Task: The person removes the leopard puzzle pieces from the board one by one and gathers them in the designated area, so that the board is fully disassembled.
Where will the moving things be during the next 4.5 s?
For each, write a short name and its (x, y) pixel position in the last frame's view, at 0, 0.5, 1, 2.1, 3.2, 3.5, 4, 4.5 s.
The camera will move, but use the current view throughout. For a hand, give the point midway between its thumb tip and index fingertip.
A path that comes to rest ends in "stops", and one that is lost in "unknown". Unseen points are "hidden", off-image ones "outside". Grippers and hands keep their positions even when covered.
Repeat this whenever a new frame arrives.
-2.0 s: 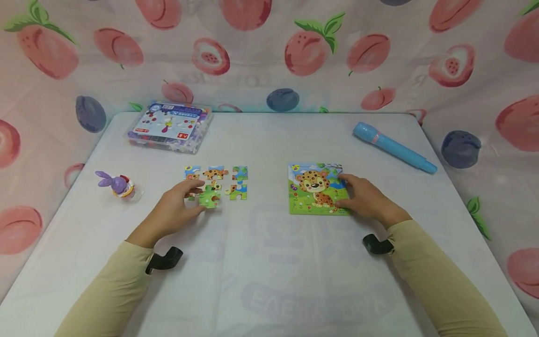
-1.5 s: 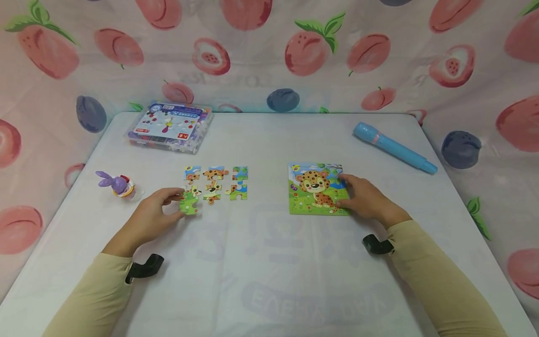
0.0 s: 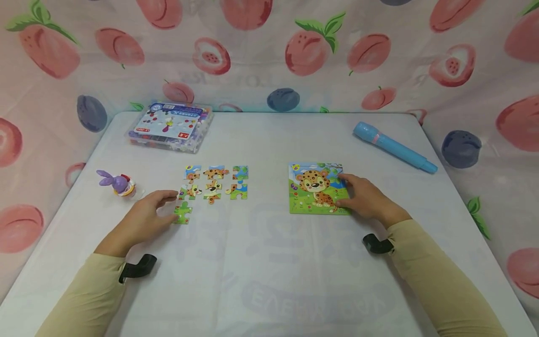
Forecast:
left hand: (180, 204) (210, 189) (246, 179) (309, 197) (316, 201) stops

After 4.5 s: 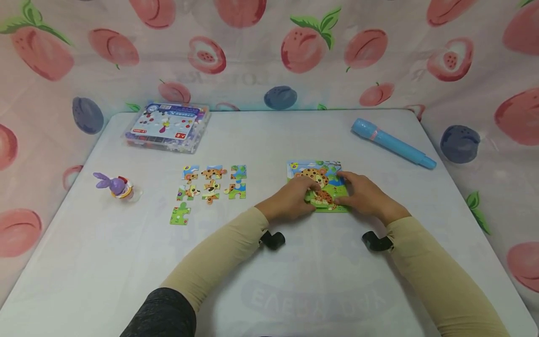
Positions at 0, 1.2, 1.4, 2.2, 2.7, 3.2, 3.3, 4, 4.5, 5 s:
leopard body puzzle piece: (321, 198) (280, 189) (272, 186) (232, 187) (217, 194) (210, 203) (209, 205) (206, 213) stops
left hand: (317, 199) (276, 188) (269, 186) (230, 187) (213, 194) (209, 203) (208, 205) (206, 212) (208, 203) (242, 199)

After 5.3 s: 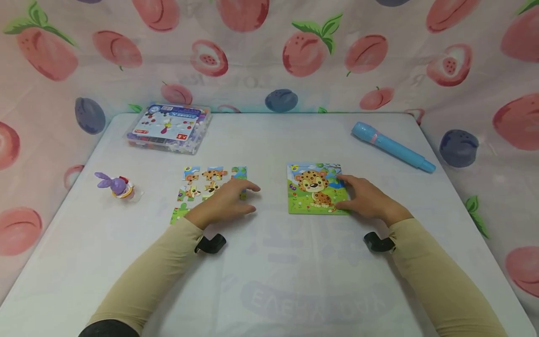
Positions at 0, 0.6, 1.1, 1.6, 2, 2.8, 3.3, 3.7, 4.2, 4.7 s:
green corner puzzle piece with leopard tail: (337, 203) (337, 203) (337, 203) (337, 203) (337, 199) (336, 198) (336, 196) (332, 193) (314, 181) (287, 185)
left hand: (259, 199) (289, 198) (313, 197) (324, 195) (329, 197) (333, 195) (332, 192) (330, 192) (312, 181) (283, 184)

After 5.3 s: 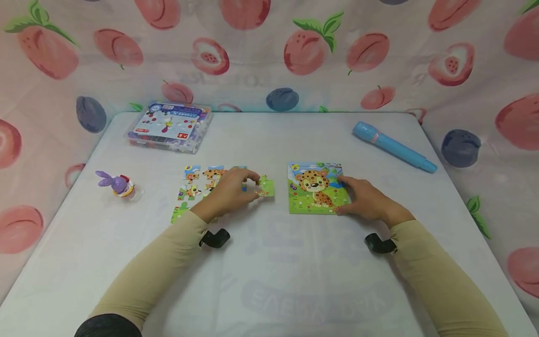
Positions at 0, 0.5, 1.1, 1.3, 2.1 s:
green corner puzzle piece with leopard tail: (265, 188) (249, 195) (236, 207) (236, 211) (236, 212)
left hand: (261, 188) (243, 195) (232, 208) (231, 211) (232, 212)

